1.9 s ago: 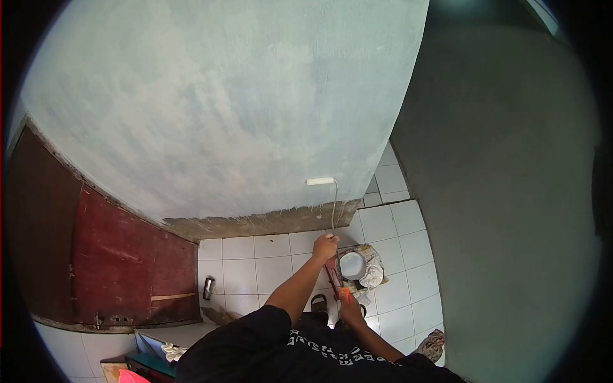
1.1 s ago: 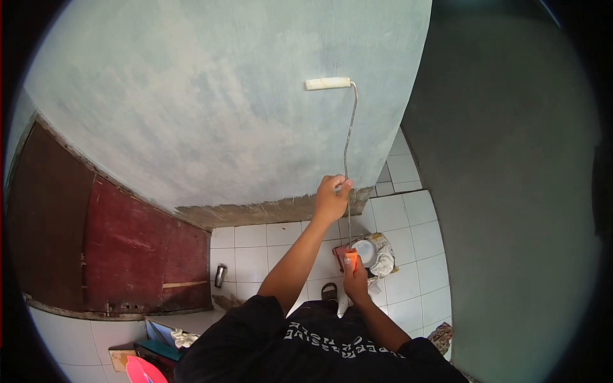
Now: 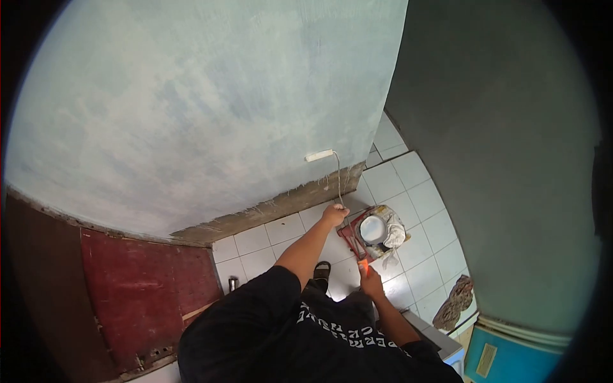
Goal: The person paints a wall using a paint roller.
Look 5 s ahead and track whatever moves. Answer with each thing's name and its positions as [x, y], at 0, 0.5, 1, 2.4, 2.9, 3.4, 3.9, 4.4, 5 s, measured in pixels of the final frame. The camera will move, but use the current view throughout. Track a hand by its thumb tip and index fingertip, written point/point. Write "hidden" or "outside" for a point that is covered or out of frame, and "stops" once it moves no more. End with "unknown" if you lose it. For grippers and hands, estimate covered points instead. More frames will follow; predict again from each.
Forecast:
long paint roller with orange handle: [342, 204] [342, 196] [353, 80] [340, 195] [336, 79] [327, 27] [335, 139] outside [344, 192]
left hand: [349, 211]/[345, 214] [348, 201]/[344, 204] [355, 74]/[356, 78] [346, 199]/[346, 200] [345, 78]/[343, 76] [337, 22]/[334, 31] [341, 143]/[341, 140] outside [350, 195]/[345, 201]
right hand: [360, 266]/[364, 264] [365, 267]/[364, 267] [383, 216]/[373, 220] [363, 267]/[365, 265] [371, 222]/[364, 219] [364, 188]/[356, 176] [358, 243]/[355, 238] [390, 98]/[382, 130] [365, 265]/[364, 262]

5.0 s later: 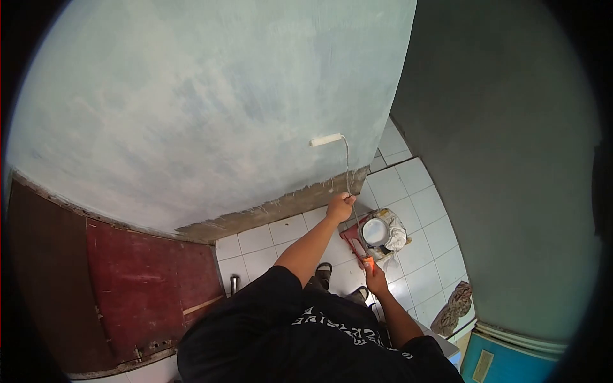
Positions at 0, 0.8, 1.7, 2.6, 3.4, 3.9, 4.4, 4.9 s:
long paint roller with orange handle: [349, 193] [344, 200] outside [328, 108] [329, 138] [335, 191] [298, 75] outside
left hand: [355, 196]/[350, 202] [348, 205]/[348, 206] outside [332, 111]/[337, 113] [336, 144]/[331, 145] [340, 194]/[339, 198] [301, 71]/[305, 73] outside
right hand: [367, 263]/[366, 262] [365, 264]/[364, 266] [363, 141]/[355, 134] [351, 229]/[351, 218] [351, 236]/[351, 229] [358, 267]/[358, 263] [328, 220]/[329, 215] [329, 167]/[315, 165]

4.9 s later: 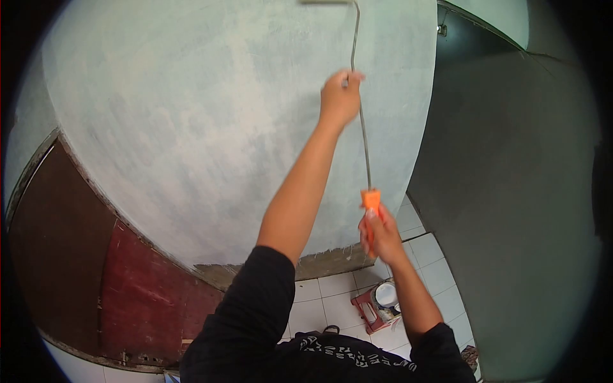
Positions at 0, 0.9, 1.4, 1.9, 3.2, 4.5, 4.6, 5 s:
long paint roller with orange handle: [355, 84] [350, 261] [349, 263] [355, 230] [365, 217] [363, 246] [369, 230] [395, 136]
left hand: [357, 75]/[360, 81] [354, 264]/[354, 268] [352, 266]/[353, 268] [356, 232]/[359, 236] [370, 220]/[366, 224] [364, 245]/[366, 254] [370, 228]/[372, 237] [398, 127]/[395, 132]
right hand: [370, 208]/[359, 209] [362, 321]/[362, 327] [364, 319]/[362, 324] [369, 308]/[368, 309] [376, 294]/[373, 297] [374, 315]/[372, 316] [378, 305]/[375, 305] [404, 245]/[394, 247]

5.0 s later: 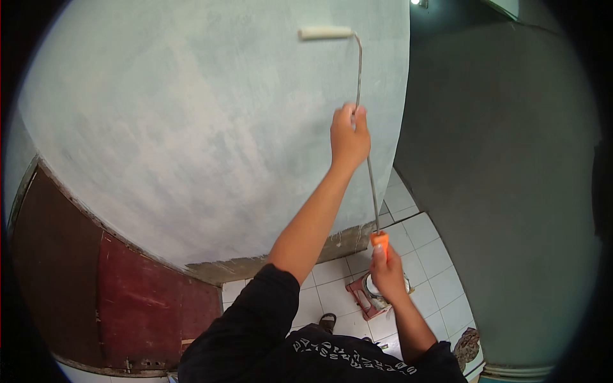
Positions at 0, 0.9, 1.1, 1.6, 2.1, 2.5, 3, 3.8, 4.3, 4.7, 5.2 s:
long paint roller with orange handle: [359, 120] [362, 202] [361, 230] [358, 245] [361, 243] [371, 196] [364, 241] [375, 206] [372, 228] [366, 248] [371, 236]
left hand: [363, 108]/[360, 115] [366, 202]/[362, 202] [363, 230]/[362, 233] [361, 247]/[362, 251] [362, 243]/[366, 248] [373, 195]/[375, 205] [365, 241]/[367, 248] [379, 204]/[380, 212] [375, 230]/[375, 238] [369, 249]/[371, 254] [375, 238]/[377, 245]
right hand: [377, 245]/[369, 246] [379, 289]/[375, 288] [378, 303]/[377, 306] [375, 298]/[376, 307] [380, 303]/[378, 314] [390, 284]/[384, 287] [384, 300]/[383, 305] [398, 289]/[393, 287] [392, 298]/[390, 301] [382, 300]/[382, 307] [389, 300]/[386, 302]

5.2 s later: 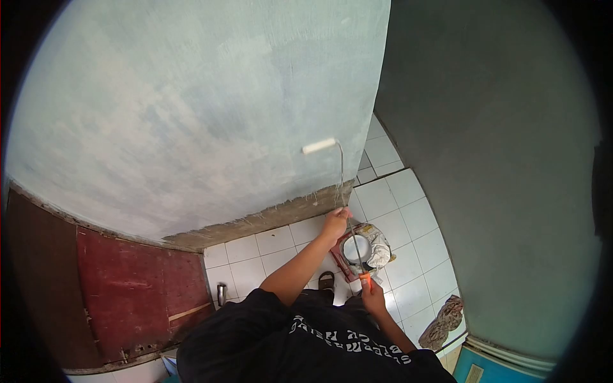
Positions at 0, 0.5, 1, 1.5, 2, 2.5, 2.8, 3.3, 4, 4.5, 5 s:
long paint roller with orange handle: [344, 206] [344, 89] [343, 188] [356, 6] [360, 132] [353, 211] [353, 214] [356, 206] [373, 129] [357, 209] [361, 204]
left hand: [348, 209]/[351, 216] [346, 87]/[353, 101] [346, 192]/[349, 199] outside/[361, 14] [362, 135]/[362, 140] [356, 212]/[359, 218] [354, 215]/[356, 221] [360, 206]/[362, 214] [378, 130]/[377, 140] [359, 210]/[360, 217] [363, 206]/[366, 214]
right hand: [363, 280]/[360, 280] [362, 235]/[351, 231] [361, 271]/[354, 273] [392, 185]/[378, 205] [375, 235]/[370, 227] [373, 273]/[371, 279] [369, 272]/[370, 279] [379, 273]/[375, 282] [391, 238]/[383, 236] [379, 269]/[376, 276] [384, 271]/[383, 276]

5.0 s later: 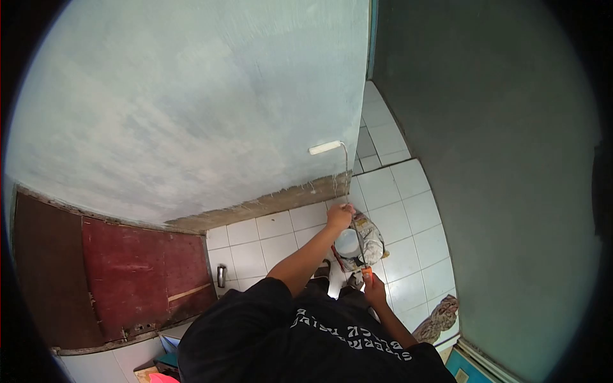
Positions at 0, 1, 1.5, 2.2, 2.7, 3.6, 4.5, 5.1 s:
long paint roller with orange handle: [348, 203] [355, 1] [362, 195] outside [384, 140] [366, 200] [384, 141] [379, 174]
left hand: [350, 204]/[353, 213] outside/[363, 17] [364, 198]/[366, 200] outside [390, 143]/[388, 148] [367, 200]/[368, 207] [391, 142]/[391, 151] [381, 175]/[380, 179]
right hand: [365, 275]/[365, 279] [383, 190]/[369, 180] [378, 273]/[377, 275] [443, 177]/[420, 165] [396, 244]/[392, 235] [379, 262]/[380, 275] [398, 253]/[392, 244] [394, 261]/[389, 256]

